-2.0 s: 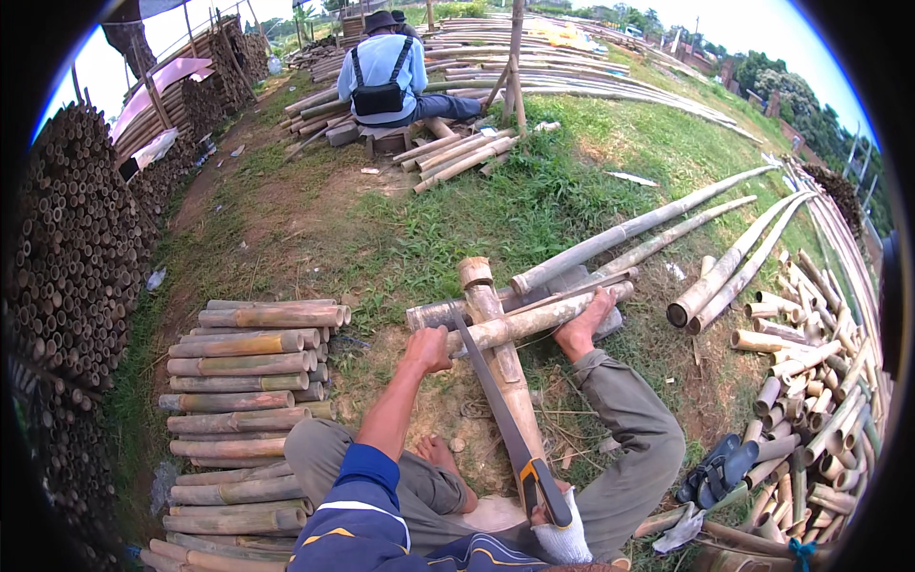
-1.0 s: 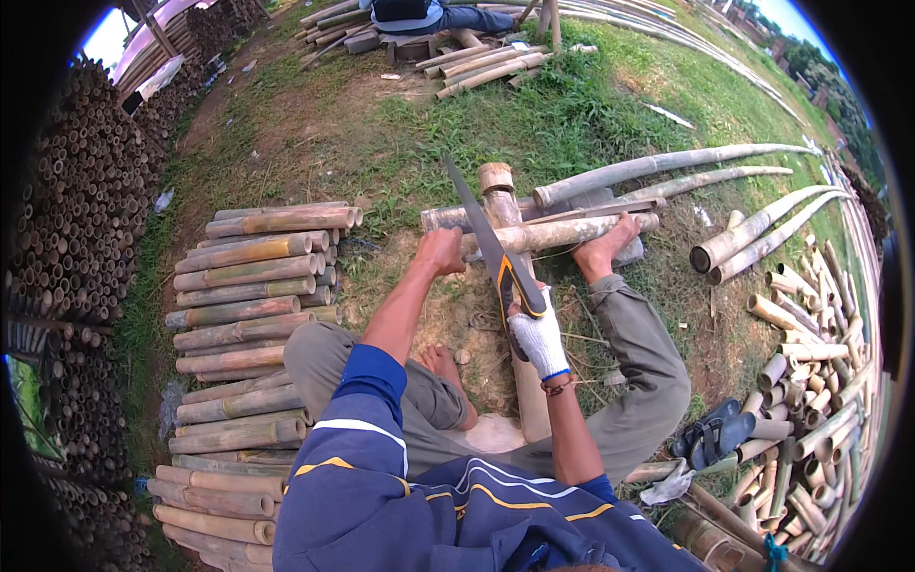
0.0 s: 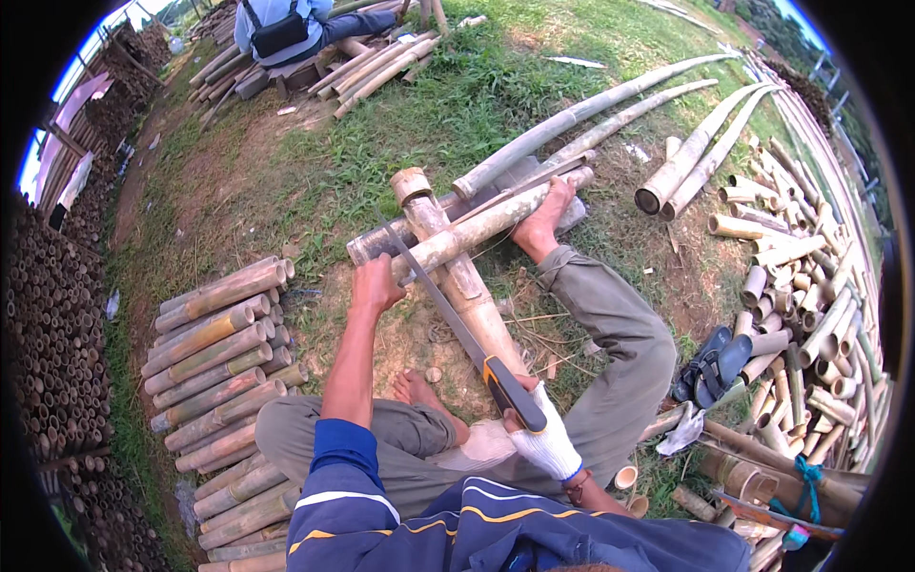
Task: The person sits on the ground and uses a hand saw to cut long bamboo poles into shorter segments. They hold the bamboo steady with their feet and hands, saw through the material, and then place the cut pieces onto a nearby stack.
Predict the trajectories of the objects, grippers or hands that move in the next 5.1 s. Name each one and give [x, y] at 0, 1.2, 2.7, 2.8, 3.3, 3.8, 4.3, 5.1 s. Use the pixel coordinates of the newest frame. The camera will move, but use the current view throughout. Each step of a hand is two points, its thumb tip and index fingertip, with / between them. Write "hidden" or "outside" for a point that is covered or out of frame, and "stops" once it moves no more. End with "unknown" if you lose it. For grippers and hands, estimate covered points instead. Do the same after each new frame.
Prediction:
hand saw with black and yellow handle: [469, 336] [481, 371] [409, 249] [419, 264] [413, 254] [446, 309] [481, 358] [435, 292]
right hand: [502, 413]/[508, 372] [505, 440]/[510, 406] [432, 296]/[438, 269] [445, 330]/[449, 295] [436, 306]/[441, 273] [485, 378]/[489, 343] [531, 449]/[533, 414] [472, 356]/[476, 328]

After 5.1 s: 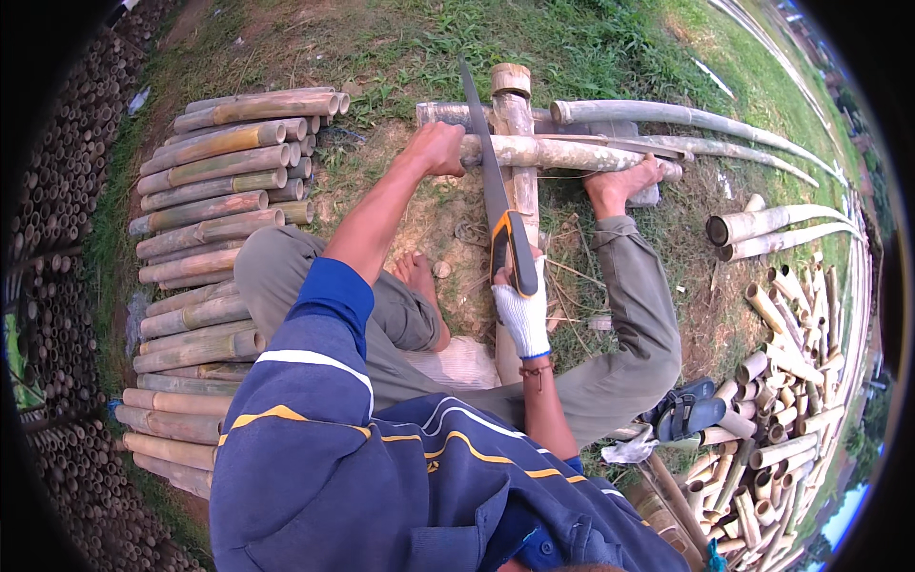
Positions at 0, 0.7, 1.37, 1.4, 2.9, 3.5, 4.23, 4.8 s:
hand saw with black and yellow handle: [495, 189] [494, 171] [484, 194] [485, 194] [502, 191] [508, 230] [491, 143] [494, 181]
left hand: [458, 169]/[451, 145] [459, 170]/[451, 143] [477, 137]/[483, 138] [479, 138]/[485, 137] [459, 166]/[448, 138] [462, 164]/[452, 135] stops
right hand: [499, 271]/[516, 246] [499, 247]/[513, 219] [482, 274]/[501, 247] [481, 275]/[500, 249] [491, 252]/[510, 222] [504, 321]/[525, 287] [484, 207]/[501, 183] [497, 257]/[515, 227]

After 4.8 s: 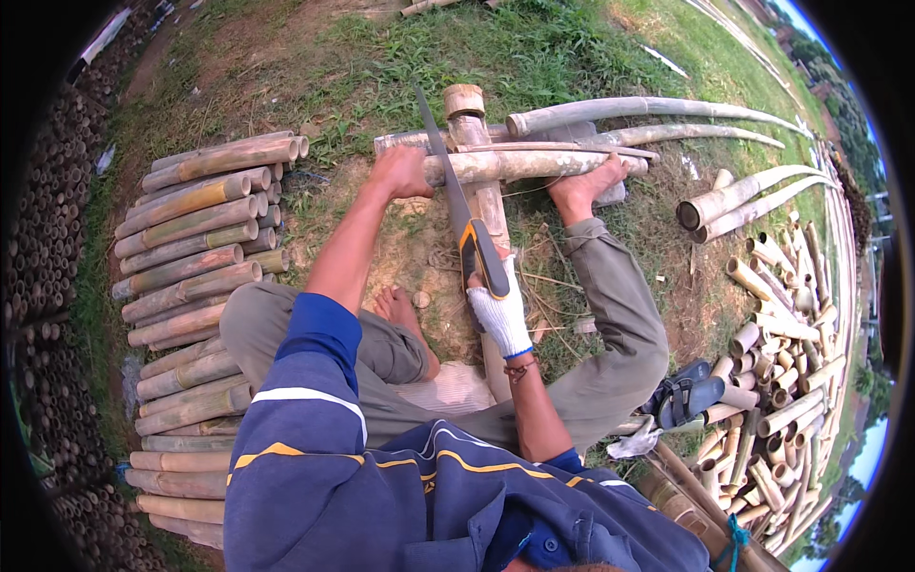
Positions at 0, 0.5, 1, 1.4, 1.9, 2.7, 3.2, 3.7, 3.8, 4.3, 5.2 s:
hand saw with black and yellow handle: [459, 207] [482, 295] [475, 271] [451, 176] [457, 223] [444, 186] [454, 188] [491, 258] [471, 201] [474, 274] [434, 212]
left hand: [428, 190]/[417, 163] [426, 192]/[417, 166] [429, 198]/[418, 173] [430, 197]/[418, 169] [427, 198]/[417, 173] [424, 191]/[416, 164] [430, 199]/[417, 173] [436, 200]/[424, 182] [436, 202]/[425, 181] [427, 201]/[420, 175] [414, 189]/[406, 155]
right hand: [472, 282]/[486, 249] [502, 394]/[514, 356] [490, 354]/[503, 315] [454, 231]/[466, 205] [471, 295]/[488, 255] [452, 252]/[469, 220] [463, 250]/[475, 221] [517, 342]/[524, 314] [485, 276]/[496, 248] [490, 361]/[502, 325] [436, 267]/[452, 233]

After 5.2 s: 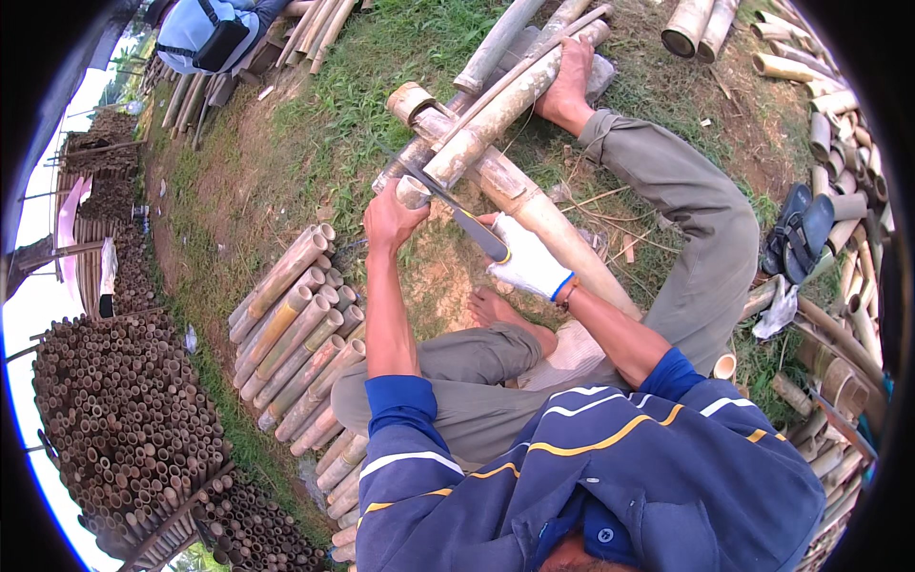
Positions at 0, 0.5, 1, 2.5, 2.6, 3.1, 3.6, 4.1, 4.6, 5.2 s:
hand saw with black and yellow handle: [457, 210] [469, 222] [451, 211] [473, 229] stops
thick mottled bamboo segment: [503, 107] [510, 99] [510, 99] [526, 102] [530, 103] [442, 119] [257, 403] [335, 533] outside [504, 567]
short bamboo end ring: [412, 190] [409, 217] [470, 256] hidden hidden hidden hidden hidden hidden hidden
left hand: [427, 205]/[401, 182] [431, 225]/[406, 208] [473, 227]/[478, 238] [470, 205]/[456, 187] [479, 203]/[467, 187] [411, 257]/[423, 250] [312, 425]/[316, 395] [362, 497]/[369, 494] [390, 555]/[393, 553] [545, 538]/[551, 552]
right hand: [484, 260]/[478, 221] [520, 296]/[518, 280] [480, 267]/[484, 259] [663, 262]/[671, 229] [586, 254]/[586, 222] [560, 295]/[558, 273] [575, 276]/[566, 259] [573, 277]/[565, 260] [575, 280]/[565, 265] [583, 270]/[575, 258]

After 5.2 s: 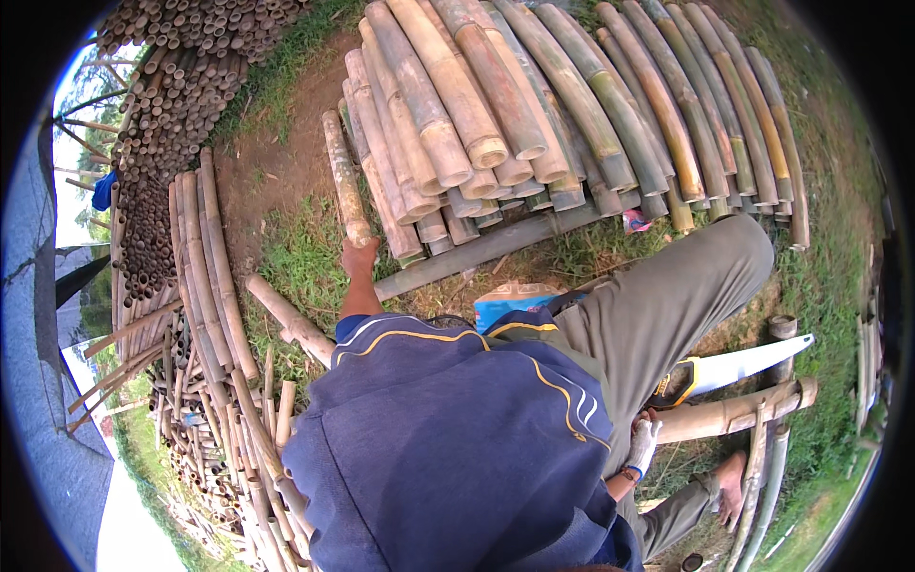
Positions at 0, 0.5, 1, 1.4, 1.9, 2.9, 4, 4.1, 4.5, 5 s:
thin bamboo measuring stick: [752, 483] [752, 483] [752, 483] [752, 483] [752, 483] [752, 483] [730, 497] [721, 513] [727, 498] [756, 454]
long tapered bamboo pole: [749, 511] [749, 511] [749, 511] [749, 511] [744, 519] [770, 462] [769, 434] [768, 434] [766, 451] [766, 455]
left hand: [377, 241]/[351, 240] [383, 241]/[375, 243] [422, 27]/[415, 18] [779, 378]/[791, 387] [753, 442]/[764, 413] [752, 313]/[768, 296] [758, 307]/[761, 295] [757, 306]/[767, 292] [761, 306]/[768, 295] [762, 298]/[767, 289]
right hand: [645, 413]/[651, 406] [635, 418]/[642, 408] [638, 397]/[646, 399] [652, 395]/[660, 401] [656, 398]/[665, 401] [668, 399]/[674, 403] [735, 496]/[736, 488] [721, 512]/[725, 501] [737, 467]/[739, 466] [765, 398]/[767, 399]

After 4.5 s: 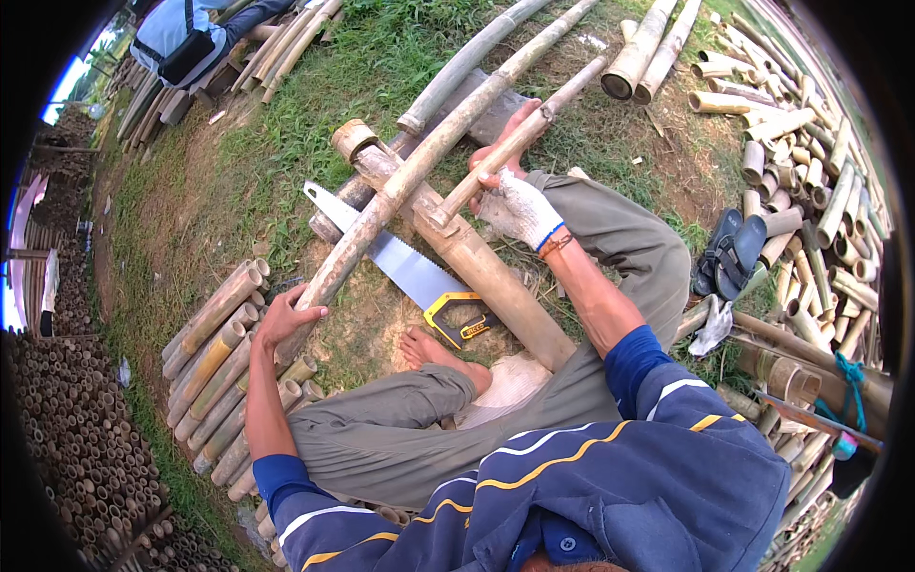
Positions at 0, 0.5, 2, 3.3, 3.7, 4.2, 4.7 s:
hand saw with black and yellow handle: [407, 269] [407, 269] [404, 257] [512, 347] [494, 305] [428, 245] [406, 238]
thin bamboo measuring stick: [520, 139] [451, 149] [567, 106] stops
long tapered bamboo pole: [433, 150] [439, 139] [414, 167] [451, 134] [448, 129] [443, 134] [408, 169]
left hand: [326, 312]/[316, 289] [321, 309]/[314, 290] [337, 297]/[313, 278] [326, 320]/[309, 284] [326, 321]/[307, 290] [353, 290]/[314, 259] [370, 263]/[331, 257]
right hand: [480, 176]/[478, 167] [392, 210]/[392, 200] [457, 327]/[444, 307] [592, 409]/[586, 378] [622, 392]/[617, 345] [470, 312]/[470, 278] [460, 304]/[451, 275]

